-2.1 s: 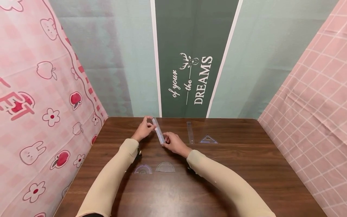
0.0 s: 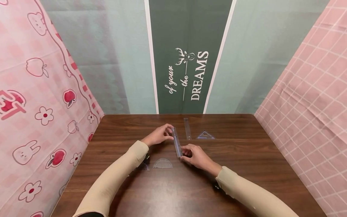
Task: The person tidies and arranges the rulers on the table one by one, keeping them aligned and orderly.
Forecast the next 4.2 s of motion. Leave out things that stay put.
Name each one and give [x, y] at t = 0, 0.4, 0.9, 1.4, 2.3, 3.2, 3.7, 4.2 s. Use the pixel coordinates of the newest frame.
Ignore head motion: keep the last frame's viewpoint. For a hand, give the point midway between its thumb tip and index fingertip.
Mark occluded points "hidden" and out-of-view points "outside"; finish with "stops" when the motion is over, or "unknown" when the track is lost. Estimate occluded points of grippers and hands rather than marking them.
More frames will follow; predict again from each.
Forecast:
clear blue-tinted ruler: [177, 142] [178, 147] [178, 150] [178, 152] stops
left hand: [176, 134] [178, 138] [179, 141] [179, 143] stops
right hand: [184, 155] [185, 160] [185, 164] [184, 166] stops

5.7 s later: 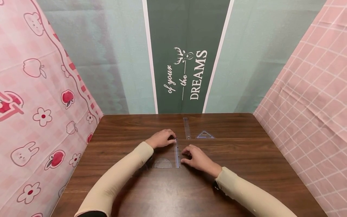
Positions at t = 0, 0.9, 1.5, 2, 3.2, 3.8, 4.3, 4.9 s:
left hand: [179, 141] [183, 130] [184, 127] [184, 127] [182, 124] [180, 123] [179, 121] [180, 120]
right hand: [185, 159] [192, 140] [192, 137] [192, 138] [192, 141] stops

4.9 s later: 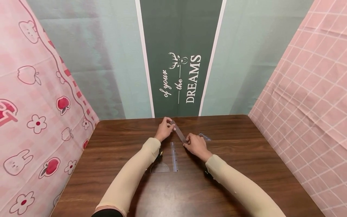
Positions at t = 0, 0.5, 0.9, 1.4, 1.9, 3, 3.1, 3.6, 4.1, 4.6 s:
clear colorless ruler: [179, 133] [181, 135] [181, 138] [183, 141] [184, 145] [184, 154] stops
left hand: [176, 123] [177, 124] [178, 126] [180, 129] [183, 133] [185, 143] stops
right hand: [189, 144] [190, 146] [191, 150] [191, 152] [192, 158] [192, 167] stops

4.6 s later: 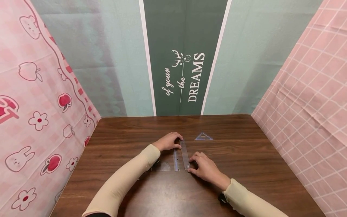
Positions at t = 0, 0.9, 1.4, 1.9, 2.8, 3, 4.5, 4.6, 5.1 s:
left hand: [186, 144] [186, 145] [185, 145] [186, 144] [189, 142] [190, 141] [201, 140] stops
right hand: [193, 169] [193, 169] [192, 169] [192, 168] [201, 156] [206, 150] [212, 139] stops

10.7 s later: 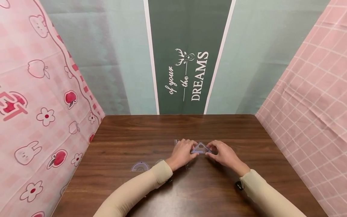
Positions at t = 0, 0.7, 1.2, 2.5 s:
clear blue triangle ruler: [201, 149] [205, 156] [205, 160] [206, 162]
left hand: [202, 151] [204, 158] [205, 164] [205, 164]
right hand: [211, 153] [215, 160] [216, 164] [216, 166]

